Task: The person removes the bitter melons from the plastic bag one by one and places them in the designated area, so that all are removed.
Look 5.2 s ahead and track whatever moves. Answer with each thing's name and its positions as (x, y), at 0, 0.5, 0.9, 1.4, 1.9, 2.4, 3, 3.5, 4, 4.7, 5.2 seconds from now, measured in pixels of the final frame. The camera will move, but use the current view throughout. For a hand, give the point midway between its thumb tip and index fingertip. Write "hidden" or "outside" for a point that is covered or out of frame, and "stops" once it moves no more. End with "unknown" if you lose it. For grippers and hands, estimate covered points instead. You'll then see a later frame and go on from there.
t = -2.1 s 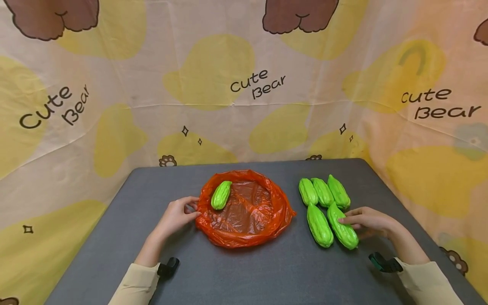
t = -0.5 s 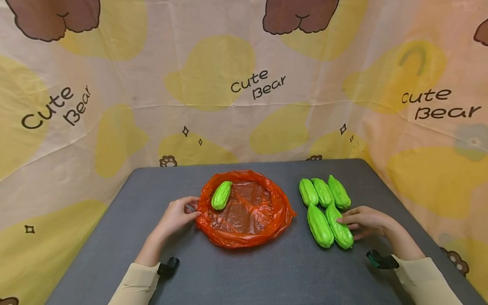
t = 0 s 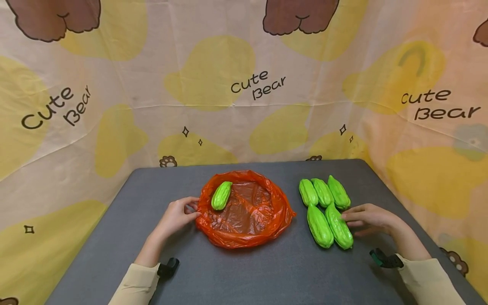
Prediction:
right hand: (341, 217) (343, 205) (332, 197) (316, 190) (302, 185) (287, 183) (267, 183) (252, 183) (237, 186) (224, 190) (222, 190)

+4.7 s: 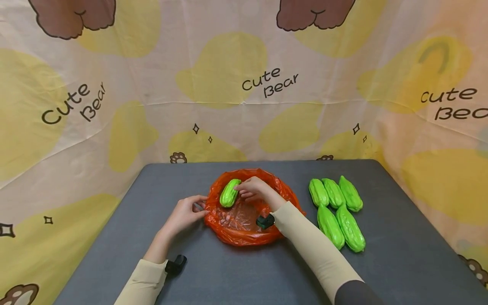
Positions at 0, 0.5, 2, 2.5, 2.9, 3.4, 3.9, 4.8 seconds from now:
green bitter melon: (230, 193) (228, 193) (227, 194) (228, 193) (231, 193) (233, 190) (234, 188) (243, 187)

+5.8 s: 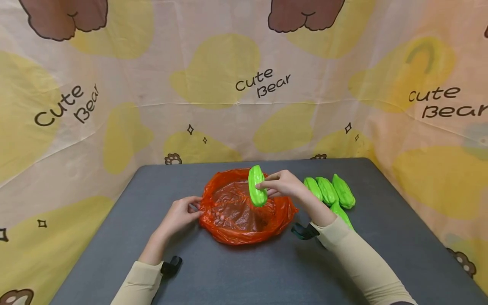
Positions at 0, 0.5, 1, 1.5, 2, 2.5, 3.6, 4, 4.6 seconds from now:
green bitter melon: (257, 186) (271, 186) (283, 186) (298, 187) (313, 188) (328, 189) (354, 197) (360, 203) (365, 212)
right hand: (257, 184) (271, 184) (284, 184) (300, 184) (316, 185) (330, 186) (356, 195) (362, 201) (368, 210)

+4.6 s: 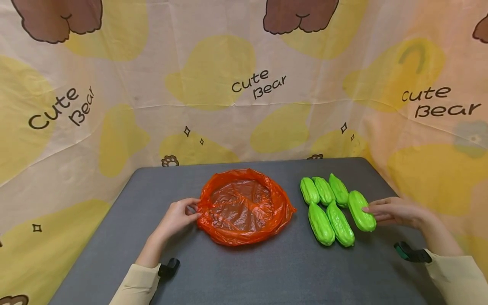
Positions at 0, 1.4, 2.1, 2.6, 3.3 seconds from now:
green bitter melon: (361, 211) (360, 225) (359, 227) (358, 226) hidden
right hand: (365, 209) (364, 224) stops

